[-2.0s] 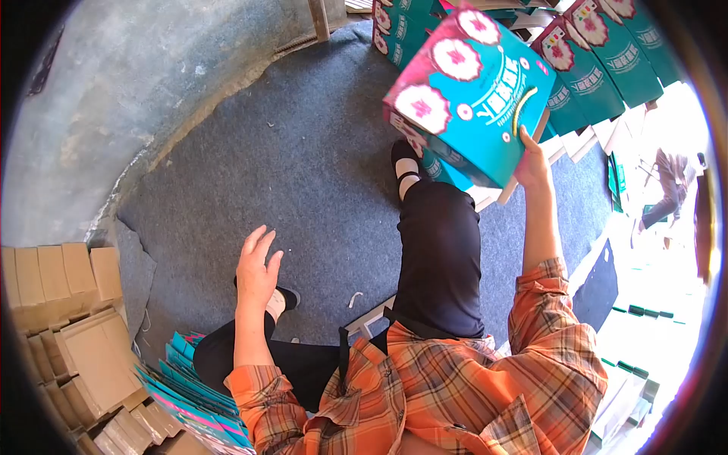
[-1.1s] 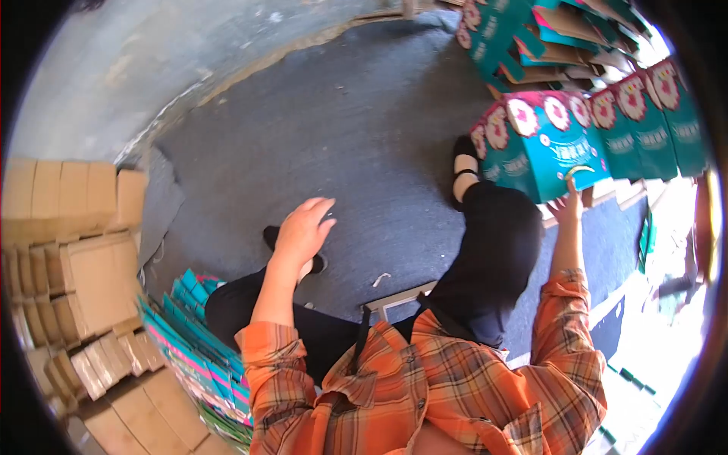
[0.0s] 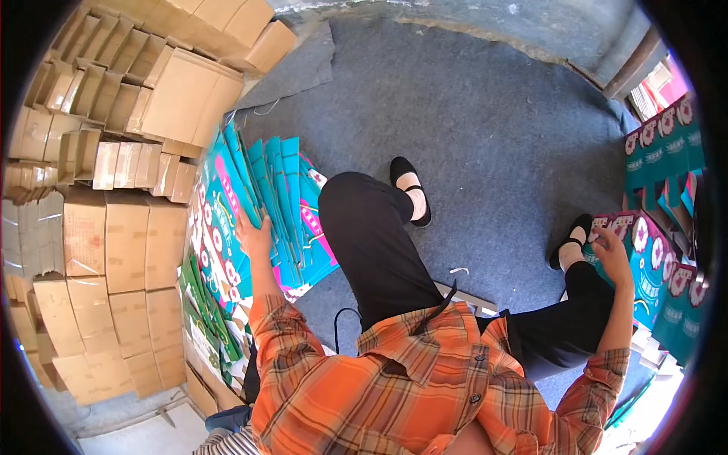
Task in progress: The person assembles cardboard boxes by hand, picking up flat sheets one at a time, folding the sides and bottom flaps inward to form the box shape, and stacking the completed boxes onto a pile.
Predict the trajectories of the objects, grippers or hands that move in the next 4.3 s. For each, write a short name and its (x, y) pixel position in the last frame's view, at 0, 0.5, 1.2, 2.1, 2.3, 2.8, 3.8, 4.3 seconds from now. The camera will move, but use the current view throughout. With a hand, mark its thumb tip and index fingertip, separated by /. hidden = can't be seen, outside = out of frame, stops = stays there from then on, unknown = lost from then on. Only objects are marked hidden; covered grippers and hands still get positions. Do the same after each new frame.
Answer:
teal printed cardboard gift box: (233, 205) (195, 176) (475, 51) (620, 145) (589, 184) (563, 224) stops
left hand: (267, 214)/(240, 205) (171, 184)/(166, 186) (258, 45)/(279, 35) (426, 120)/(413, 106) (462, 112)/(438, 69) (485, 177)/(468, 170) (494, 184)/(490, 178) (514, 190)/(517, 188)
right hand: (596, 243)/(597, 225) (592, 238)/(594, 220) (609, 222)/(607, 214) (636, 190)/(637, 176) (613, 204)/(611, 193) (570, 227)/(569, 207) (555, 220)/(558, 199) (544, 226)/(546, 208)

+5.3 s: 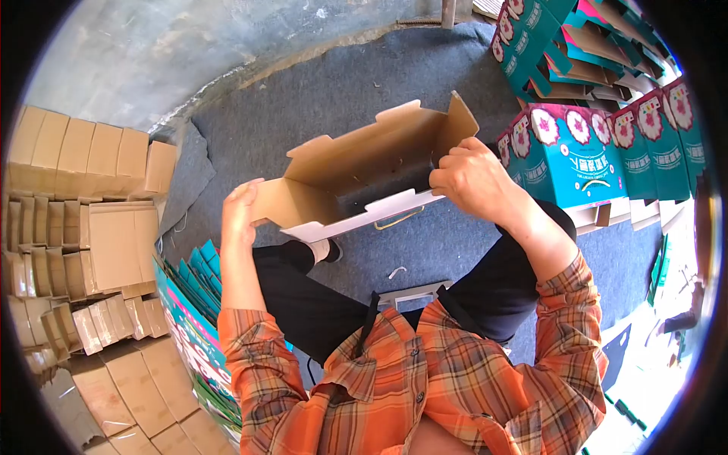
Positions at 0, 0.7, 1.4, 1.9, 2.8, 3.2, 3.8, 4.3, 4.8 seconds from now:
teal printed cardboard gift box: (370, 176) (376, 174) (384, 167) (385, 169) (389, 177) (390, 180) (389, 180) (391, 181) (396, 210)
left hand: (252, 181)/(262, 177) (266, 174)/(273, 169) (330, 189)/(315, 154) (319, 182)/(309, 151) (324, 181)/(307, 153) (325, 183)/(315, 158) (347, 195)/(327, 155) (344, 186)/(325, 158) (314, 200)/(327, 204)
right hand: (443, 183)/(450, 185) (432, 153)/(418, 124) (443, 138)/(428, 123) (452, 130)/(448, 92) (450, 136)/(437, 106) (448, 139)/(434, 112) (429, 161)/(423, 120) (426, 150)/(426, 116) (457, 139)/(456, 155)

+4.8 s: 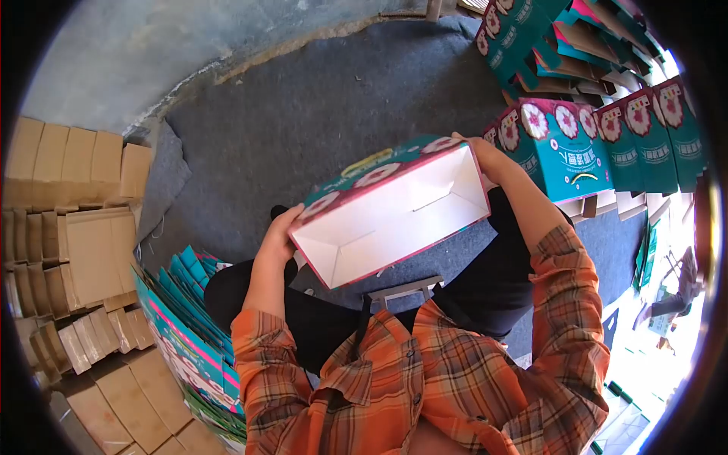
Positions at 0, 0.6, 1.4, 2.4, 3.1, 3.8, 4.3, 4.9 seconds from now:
teal printed cardboard gift box: (387, 208) (379, 195) (370, 184) (381, 179) (374, 182) stops
left hand: (300, 200)/(313, 204) (290, 208)/(302, 200) (308, 208)/(279, 168) (345, 224)/(314, 161) (343, 220)/(317, 170) (329, 195)/(323, 187) (344, 211)/(340, 185) (348, 222)/(350, 182)
right hand: (449, 134)/(448, 150) (455, 166)/(447, 163) (452, 153)/(451, 131) (456, 166)/(443, 121) (425, 165)/(429, 154) (437, 150)/(443, 148) (428, 191)/(415, 170) (429, 187)/(413, 166)

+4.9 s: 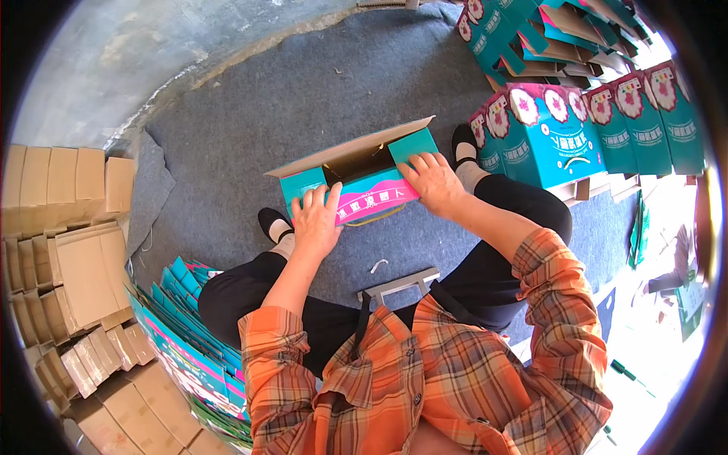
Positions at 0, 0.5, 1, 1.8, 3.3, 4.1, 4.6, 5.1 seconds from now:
teal printed cardboard gift box: (362, 179) (362, 179) (363, 180) (363, 178) (575, 104) (569, 118) stops
left hand: (337, 222)/(337, 181) (338, 223)/(338, 182) (338, 223)/(340, 178) (347, 224)/(343, 180) (315, 184)/(312, 166) (309, 200)/(303, 181) (183, 330)/(158, 335) (190, 363)/(186, 366)
right hand: (420, 180)/(402, 160) (422, 190)/(403, 162) (424, 199)/(403, 162) (407, 204)/(384, 172) (627, 152)/(614, 143) (608, 153)/(603, 155) (505, 107)/(498, 86) (429, 167)/(417, 149)

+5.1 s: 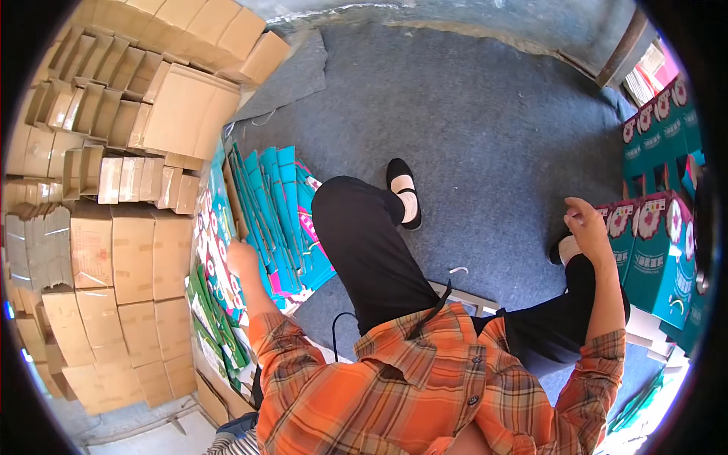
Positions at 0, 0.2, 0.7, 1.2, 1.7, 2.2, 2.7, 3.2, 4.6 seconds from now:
teal printed cardboard gift box: (227, 216) (206, 184) (298, 18) (565, 82) (580, 124) (568, 190) (552, 193) (552, 192) (544, 168)
left hand: (244, 236)/(237, 237) (212, 223)/(206, 225) (188, 139)/(199, 125) (351, 121)/(364, 100) (418, 122)/(410, 90) (480, 151)/(478, 132) (484, 163)/(471, 168) (483, 165)/(475, 170) (434, 106)/(436, 110)
right hand: (569, 217)/(569, 198) (567, 213)/(567, 195) (582, 185)/(580, 173) (631, 168)/(626, 157) (616, 177)/(618, 174) (590, 195)/(595, 195) (591, 191)/(592, 174) (583, 185)/(595, 185) (592, 185)/(602, 174)

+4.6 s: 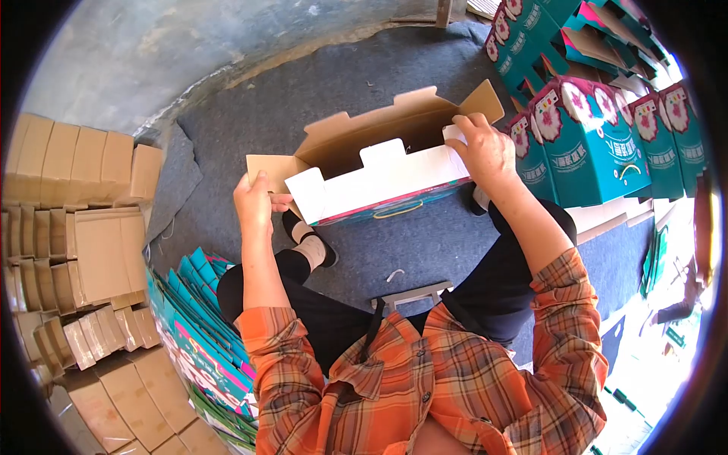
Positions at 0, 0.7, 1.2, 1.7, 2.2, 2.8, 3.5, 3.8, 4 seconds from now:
teal printed cardboard gift box: (381, 162) (380, 162) (386, 161) (392, 159) (390, 156) (395, 172) (399, 177) (402, 200) (403, 215)
left hand: (262, 167)/(270, 167) (284, 169)/(281, 160) (323, 171)/(313, 153) (334, 179)/(339, 154) (333, 176)/(314, 127) (330, 167)/(326, 159) (350, 188)/(332, 152) (306, 166)/(311, 168) (315, 191)/(330, 201)
right hand: (452, 137)/(458, 119) (454, 142)/(439, 90) (451, 142)/(435, 97) (457, 149)/(442, 93) (446, 154)/(430, 148) (444, 122)/(447, 107) (441, 158)/(443, 119) (466, 116)/(464, 126) (468, 140)/(464, 158)

